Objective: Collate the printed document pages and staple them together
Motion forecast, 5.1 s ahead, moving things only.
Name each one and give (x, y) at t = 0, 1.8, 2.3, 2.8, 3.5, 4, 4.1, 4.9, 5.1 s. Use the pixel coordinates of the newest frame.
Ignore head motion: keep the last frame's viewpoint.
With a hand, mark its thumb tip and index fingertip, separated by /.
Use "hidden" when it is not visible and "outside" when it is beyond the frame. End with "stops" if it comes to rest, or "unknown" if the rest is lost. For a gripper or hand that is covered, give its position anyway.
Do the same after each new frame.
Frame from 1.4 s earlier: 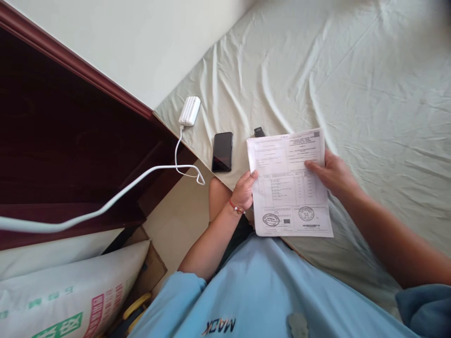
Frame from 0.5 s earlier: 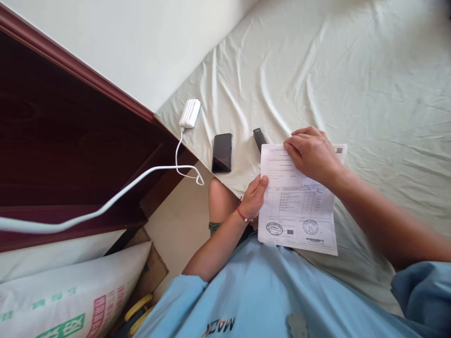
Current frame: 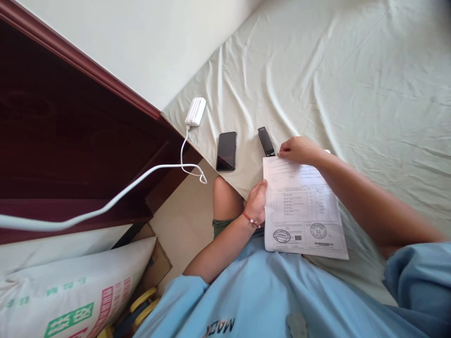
stack of printed document pages: (303, 206) (316, 196) (298, 185) (295, 187) (294, 188) (295, 190) stops
left hand: (273, 178)/(273, 184) (280, 177)/(284, 184) (264, 171)/(267, 176) (263, 176)/(265, 183) (256, 177)/(261, 185) (257, 177)/(260, 187) (257, 177)/(260, 186) (252, 151)/(259, 151) (255, 152)/(261, 150)
right hand: (281, 154)/(281, 160) (346, 151)/(351, 136) (316, 159)/(314, 162) (322, 159)/(319, 167) stops

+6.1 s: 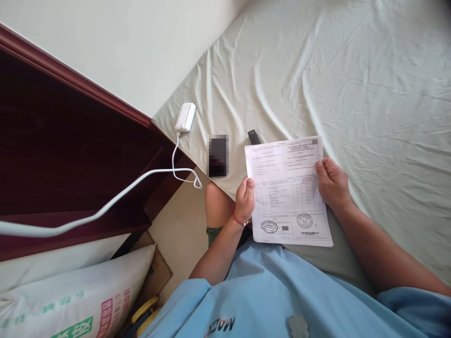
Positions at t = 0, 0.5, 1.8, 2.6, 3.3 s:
stack of printed document pages: (288, 192) (286, 203) (303, 201) (305, 194) (302, 196)
left hand: (252, 178)/(259, 181) (252, 185)/(259, 190) (270, 185)/(269, 191) (268, 179)/(269, 185) (271, 179)/(269, 190)
right hand: (315, 159)/(317, 172) (309, 168)/(319, 180) (321, 164)/(319, 155) (308, 148)/(302, 133) (275, 157)/(257, 151)

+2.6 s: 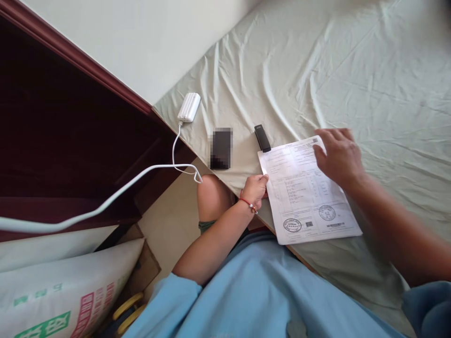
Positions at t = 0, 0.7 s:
right hand: (313, 147)/(308, 132) (280, 153)/(261, 147)

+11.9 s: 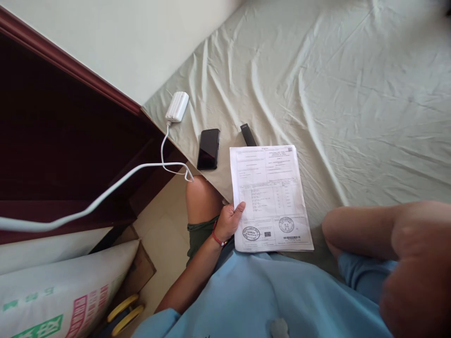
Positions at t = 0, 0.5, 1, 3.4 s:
stack of printed document pages: (269, 198) (271, 197) (271, 188) (273, 192)
left hand: (247, 203)/(252, 208) (243, 204)/(254, 207) (244, 197)/(256, 199) (255, 208)/(251, 208)

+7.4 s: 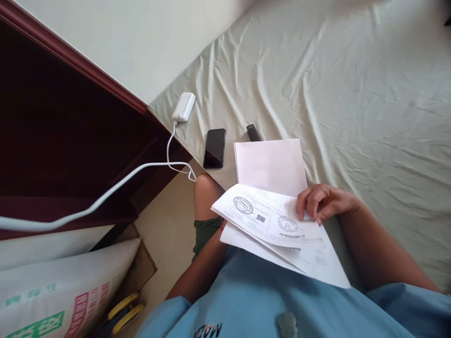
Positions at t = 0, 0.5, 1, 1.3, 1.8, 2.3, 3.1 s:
stack of printed document pages: (275, 207) (281, 194) (286, 200) (285, 198) (287, 207) (287, 212) (288, 213)
right hand: (323, 228)/(317, 223) (317, 157)/(315, 163) unknown

